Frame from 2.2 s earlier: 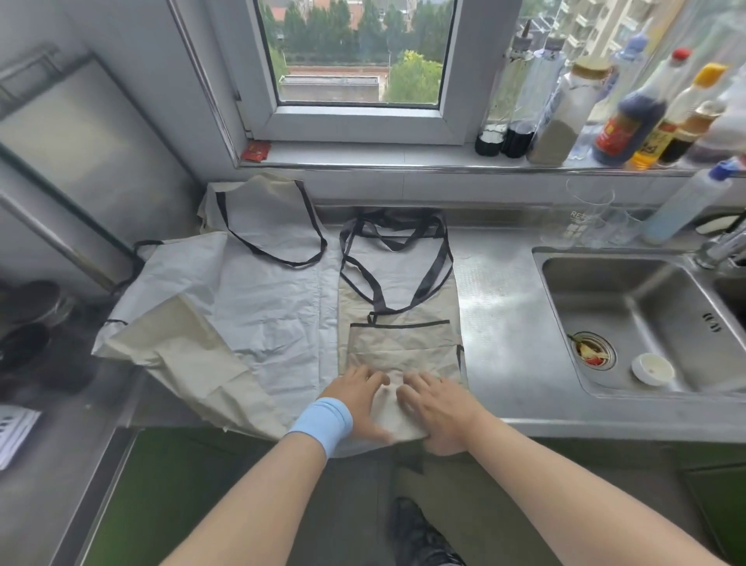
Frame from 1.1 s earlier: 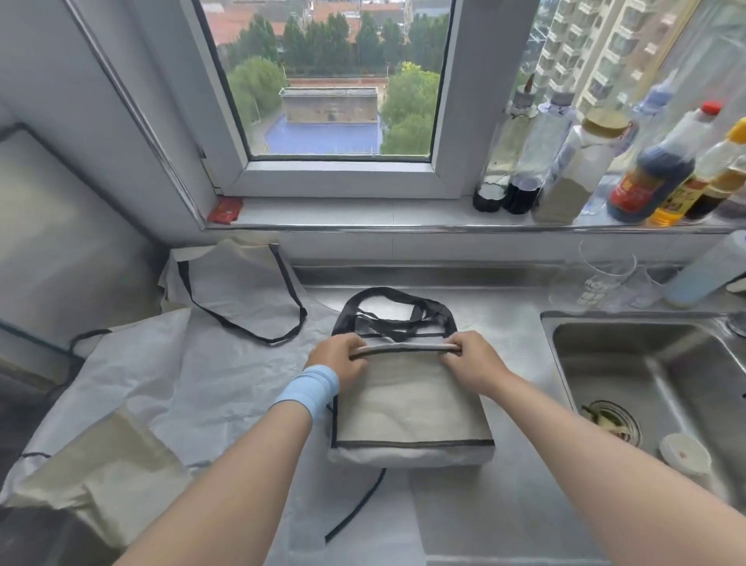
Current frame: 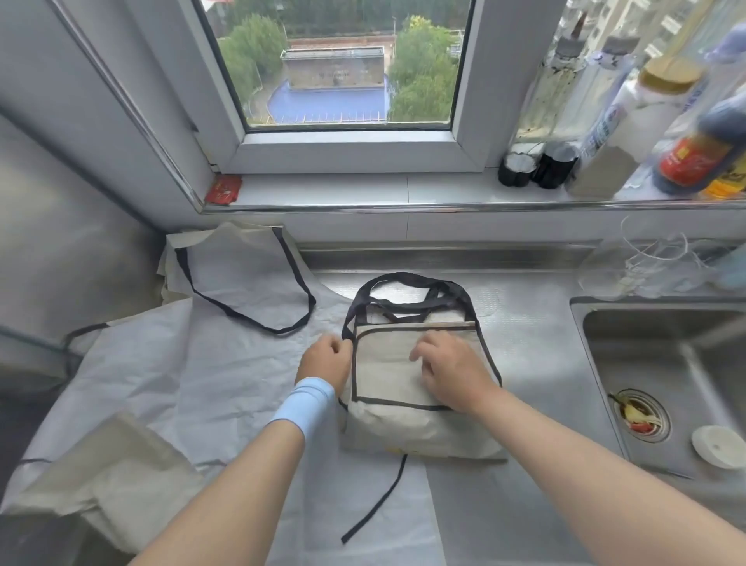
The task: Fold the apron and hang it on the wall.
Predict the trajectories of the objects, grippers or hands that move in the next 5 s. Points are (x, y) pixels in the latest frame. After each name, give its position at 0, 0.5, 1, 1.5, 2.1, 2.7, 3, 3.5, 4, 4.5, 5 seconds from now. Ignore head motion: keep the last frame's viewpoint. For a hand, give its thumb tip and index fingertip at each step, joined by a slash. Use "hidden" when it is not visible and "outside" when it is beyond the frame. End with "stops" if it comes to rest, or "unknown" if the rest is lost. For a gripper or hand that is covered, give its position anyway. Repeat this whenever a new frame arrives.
beige bear-print apron with black straps: (414, 379) (414, 392) (413, 395) (413, 387) (415, 385) (417, 361) (417, 362) (413, 364) (413, 357) (405, 348) (416, 347)
left hand: (347, 344)/(343, 358) (360, 440)/(340, 407) (397, 460)/(401, 411) (379, 480)/(396, 415) (376, 392)/(367, 395) (425, 374)/(420, 348) (406, 371)/(410, 344) (371, 390)/(388, 372) (385, 384)/(391, 356) (365, 354)/(365, 341) (408, 370)/(408, 353)
right hand: (432, 364)/(416, 360) (402, 426)/(401, 385) (449, 457)/(443, 405) (452, 452)/(446, 444) (459, 382)/(469, 389) (460, 358)/(455, 339) (432, 370)/(429, 336) (442, 371)/(435, 348) (437, 365)/(444, 360) (435, 332)/(446, 331) (430, 351)/(424, 334)

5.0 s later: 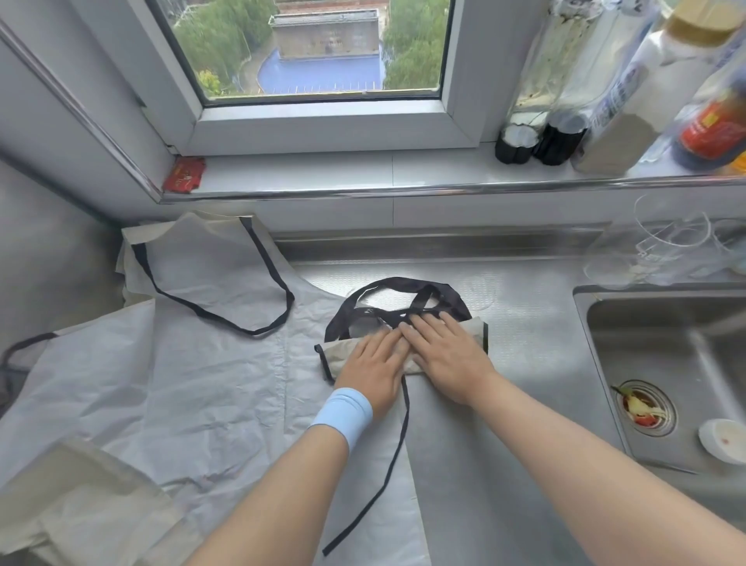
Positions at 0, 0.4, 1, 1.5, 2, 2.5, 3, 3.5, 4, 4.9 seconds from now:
beige bear-print apron with black straps: (404, 347) (400, 351) (398, 345) (398, 338) (402, 335) (403, 332) (365, 326) (235, 312) (147, 305) (146, 148)
left hand: (395, 373)/(396, 352) (367, 368)/(374, 337) (385, 377)/(374, 353) (363, 338)/(368, 329) (377, 369)/(390, 333) (391, 360)/(390, 333) (336, 335)/(348, 327) (221, 342)/(236, 332) (120, 315)/(170, 302) (202, 200)/(219, 161)
right hand: (419, 352)/(413, 332) (434, 346)/(417, 322) (440, 373)/(438, 366) (429, 344)/(446, 330) (423, 341)/(416, 309) (425, 340)/(432, 332) (389, 318)/(382, 316) (266, 290)/(248, 255) (175, 242)/(177, 208) (132, 96)/(120, 108)

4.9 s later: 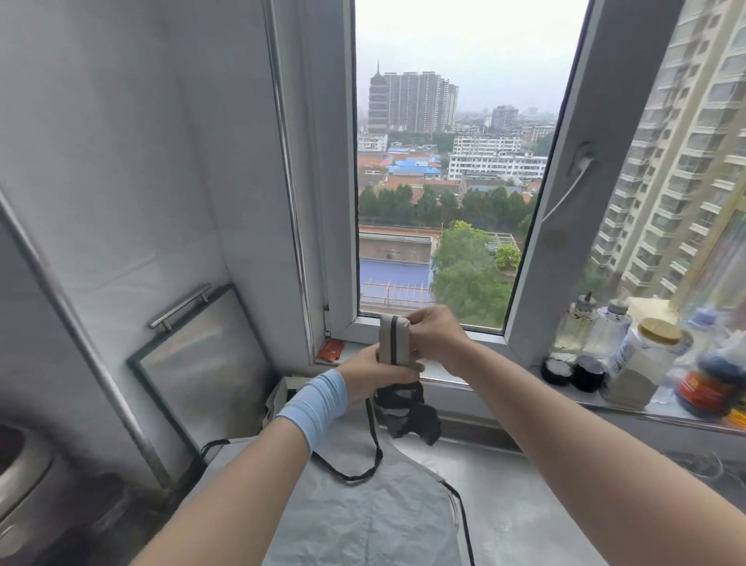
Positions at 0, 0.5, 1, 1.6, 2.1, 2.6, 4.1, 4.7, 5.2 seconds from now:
beige bear-print apron with black straps: (396, 356) (388, 348) (358, 331) (325, 317) (323, 311) (382, 378) (371, 556) (365, 517) (359, 523)
left hand: (421, 383)/(420, 365) (400, 368)/(401, 343) (371, 349)/(365, 329) (338, 320)/(335, 314) (332, 304)/(342, 297) (385, 412)/(381, 398) (374, 537)/(363, 534) (358, 491)/(372, 507) (357, 510)/(341, 520)
right hand: (396, 336)/(391, 340) (390, 337)/(372, 320) (348, 306)/(351, 307) (383, 310)/(377, 318) (414, 334)/(414, 342) (370, 329)/(374, 342) (395, 537)/(384, 536) (399, 531)/(388, 534) (414, 520)/(425, 533)

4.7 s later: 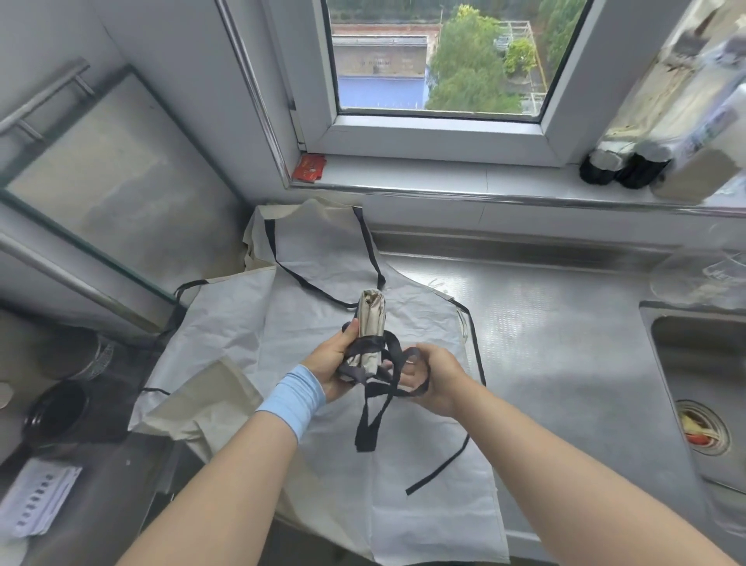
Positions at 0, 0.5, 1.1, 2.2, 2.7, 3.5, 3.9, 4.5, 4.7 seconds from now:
beige bear-print apron with black straps: (369, 341) (364, 346) (366, 365) (336, 362) (328, 362) (340, 364) (359, 369) (348, 296) (325, 274)
left hand: (360, 319)/(377, 331) (361, 335)/(345, 345) (358, 351)/(356, 359) (325, 364)/(338, 358) (312, 366)/(314, 365) (332, 360)/(345, 321) (348, 369)/(339, 356) (327, 292)/(329, 287) (290, 273)/(292, 258)
right hand: (407, 349)/(395, 353) (423, 338)/(435, 349) (373, 343)/(361, 353) (339, 359)/(335, 361) (312, 364)/(324, 350) (336, 344)/(337, 358) (354, 330)/(358, 341) (336, 206)/(352, 229) (297, 157)/(331, 192)

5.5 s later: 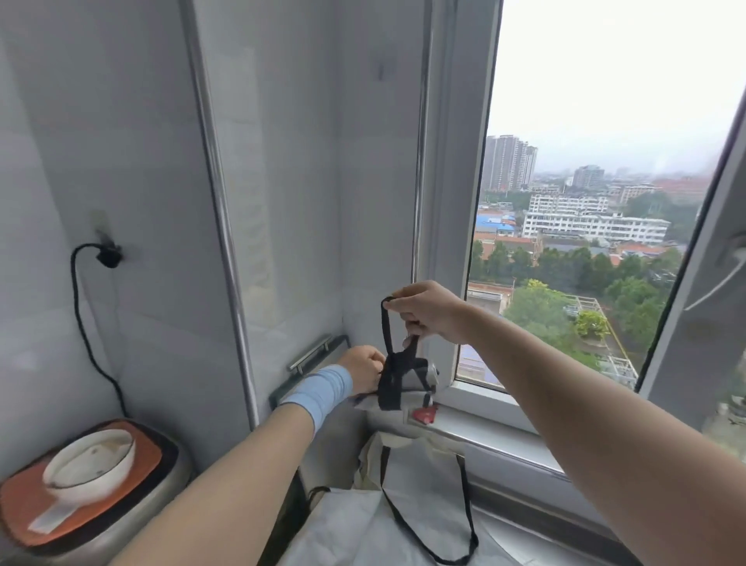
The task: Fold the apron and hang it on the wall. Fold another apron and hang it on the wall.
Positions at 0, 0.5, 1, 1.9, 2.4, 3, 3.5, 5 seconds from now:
beige bear-print apron with black straps: (396, 385) (385, 294) (384, 199) (381, 162) (378, 178) (379, 188) (381, 188) (372, 210)
left hand: (375, 365)/(385, 369) (381, 226)/(389, 237) (376, 120)/(380, 134) (378, 109)/(377, 128) (383, 150)/(382, 159) (388, 161)/(377, 168) (371, 161)/(370, 167) (436, 311)/(438, 307)
right hand: (388, 308)/(388, 311) (377, 215)/(375, 221) (387, 114)/(380, 121) (393, 76)/(385, 81) (395, 146)/(395, 133) (394, 185)/(385, 177) (396, 185)/(396, 171) (447, 319)/(440, 314)

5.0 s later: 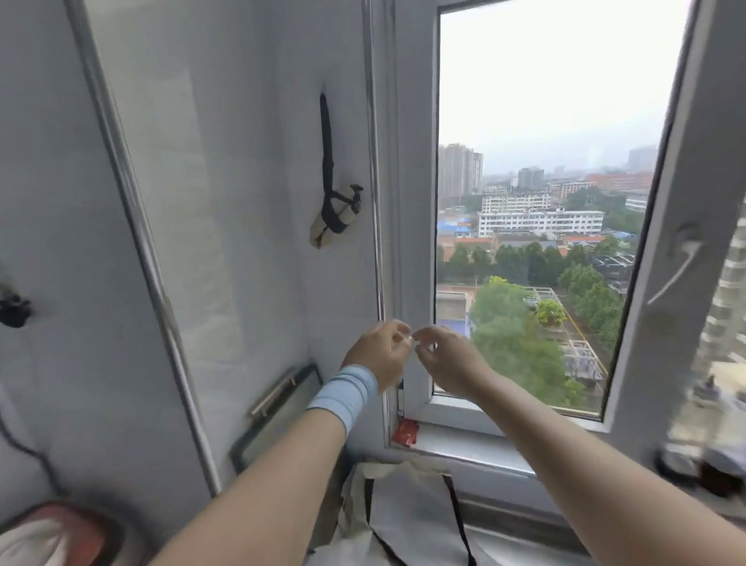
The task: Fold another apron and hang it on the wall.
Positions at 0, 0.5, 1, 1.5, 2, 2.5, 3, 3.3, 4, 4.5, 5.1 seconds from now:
beige apron with grey lining and black straps: (408, 525) (408, 525) outside outside outside outside outside outside outside outside outside
left hand: (408, 337)/(409, 331) outside outside outside outside outside outside outside outside outside outside
right hand: (420, 344)/(412, 338) outside outside outside outside outside outside outside outside outside outside

